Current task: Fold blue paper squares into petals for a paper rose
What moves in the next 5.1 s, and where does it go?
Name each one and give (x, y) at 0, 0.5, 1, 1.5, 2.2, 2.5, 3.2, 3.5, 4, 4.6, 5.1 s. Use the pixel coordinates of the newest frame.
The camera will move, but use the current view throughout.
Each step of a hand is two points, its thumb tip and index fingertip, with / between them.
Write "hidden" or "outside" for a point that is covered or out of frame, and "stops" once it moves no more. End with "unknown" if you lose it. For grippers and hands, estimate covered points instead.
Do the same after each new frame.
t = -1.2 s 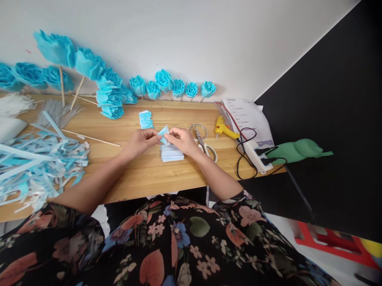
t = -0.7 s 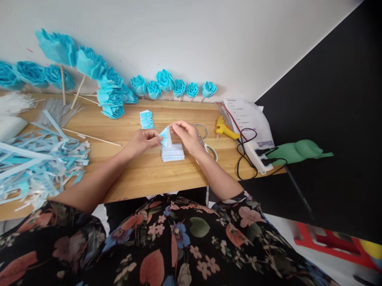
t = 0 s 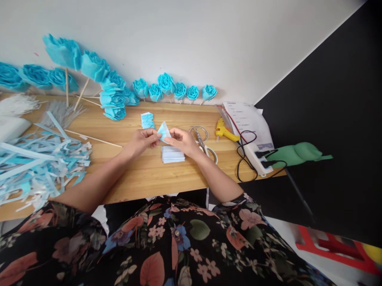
blue paper square folded into a petal: (164, 132) (164, 133) (166, 136) (162, 132) (164, 133) (163, 134) (164, 141) (164, 140) (163, 139) (162, 135) (161, 134)
right hand: (164, 138)/(166, 139) (166, 135)/(171, 141) (165, 136)/(171, 142) (170, 137)/(162, 133) (165, 138)/(165, 126) (165, 138)/(162, 128) (167, 136)/(163, 138) (169, 135)/(162, 137) (172, 128)/(165, 125) (169, 140)/(162, 134) (165, 138)/(165, 137)

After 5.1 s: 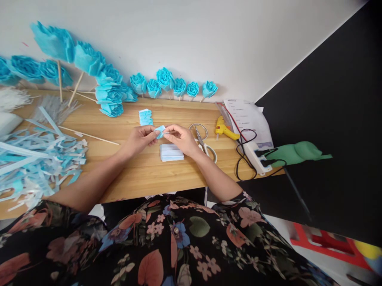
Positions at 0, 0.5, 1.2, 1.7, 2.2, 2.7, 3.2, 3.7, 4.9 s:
right hand: (163, 135)/(164, 135) (164, 134)/(165, 135) (165, 135)/(162, 127) (166, 134)/(161, 128) (165, 134)/(161, 127) (164, 136)/(160, 128) (167, 130)/(163, 132) (165, 135)/(168, 138) (200, 136)/(198, 136)

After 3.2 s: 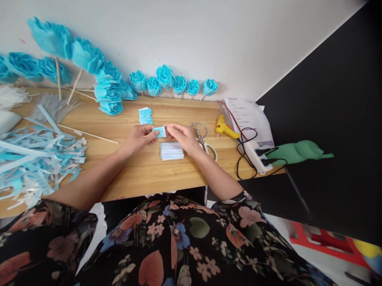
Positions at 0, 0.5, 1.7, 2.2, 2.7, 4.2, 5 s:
right hand: (166, 129)/(163, 131) (165, 133)/(168, 137) (200, 135)/(199, 135) (203, 133)/(200, 134) (187, 130)/(181, 128) (166, 135)/(160, 135) (165, 136)/(159, 123)

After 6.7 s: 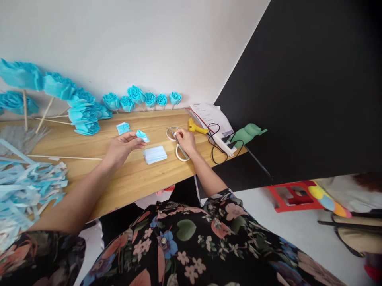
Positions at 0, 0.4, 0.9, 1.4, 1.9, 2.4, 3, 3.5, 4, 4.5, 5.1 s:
left hand: (143, 139)/(140, 137) (143, 138)/(139, 140) (145, 140)/(143, 140) (146, 141)/(144, 142) (143, 139)/(142, 142) (142, 138)/(141, 142) (142, 136)/(140, 141) (147, 142)/(143, 145) (147, 146)/(143, 150) (147, 145)/(143, 149) (146, 143)/(140, 148)
right hand: (177, 134)/(175, 135) (174, 130)/(171, 131) (149, 134)/(144, 135) (150, 136)/(146, 137) (149, 138)/(143, 139) (147, 140)/(142, 140) (150, 135)/(143, 129) (147, 141)/(140, 130) (148, 137)/(142, 129) (151, 132)/(144, 127) (148, 137)/(142, 130)

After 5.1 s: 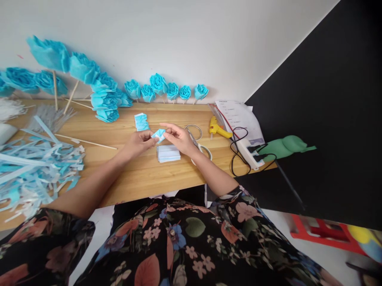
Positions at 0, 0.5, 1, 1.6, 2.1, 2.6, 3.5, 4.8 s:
blue paper square folded into a petal: (159, 135) (163, 138) (163, 137) (162, 137) (130, 112) (145, 118) (167, 125) (167, 125)
left hand: (160, 139)/(154, 144) (162, 141)/(157, 145) (160, 140)/(156, 144) (161, 140)/(155, 143) (126, 116)/(125, 121) (143, 123)/(144, 124) (139, 134)/(141, 132) (137, 123)/(142, 120)
right hand: (163, 134)/(159, 125) (162, 136)/(159, 125) (166, 130)/(161, 124) (166, 130)/(161, 124) (170, 127)/(166, 121) (172, 125)/(167, 120) (179, 119)/(175, 114) (160, 137)/(154, 138)

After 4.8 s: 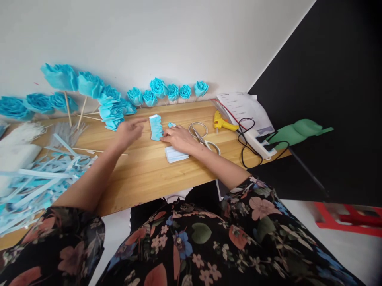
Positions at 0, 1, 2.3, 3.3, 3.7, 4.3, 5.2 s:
stack of folded blue paper petals: (156, 128) (152, 133) (153, 137) (137, 153) (137, 152) (128, 147) (141, 142)
left hand: (143, 128)/(148, 124) (146, 135)/(149, 134) (151, 137)/(150, 140) (148, 130)/(145, 133) (151, 133)/(149, 136) (148, 137)/(148, 128) (154, 141)/(152, 131)
right hand: (166, 139)/(161, 140) (167, 132)/(161, 136) (163, 130)/(162, 130) (155, 127)/(152, 119) (157, 134)/(150, 115) (154, 134)/(146, 113) (157, 130)/(152, 113)

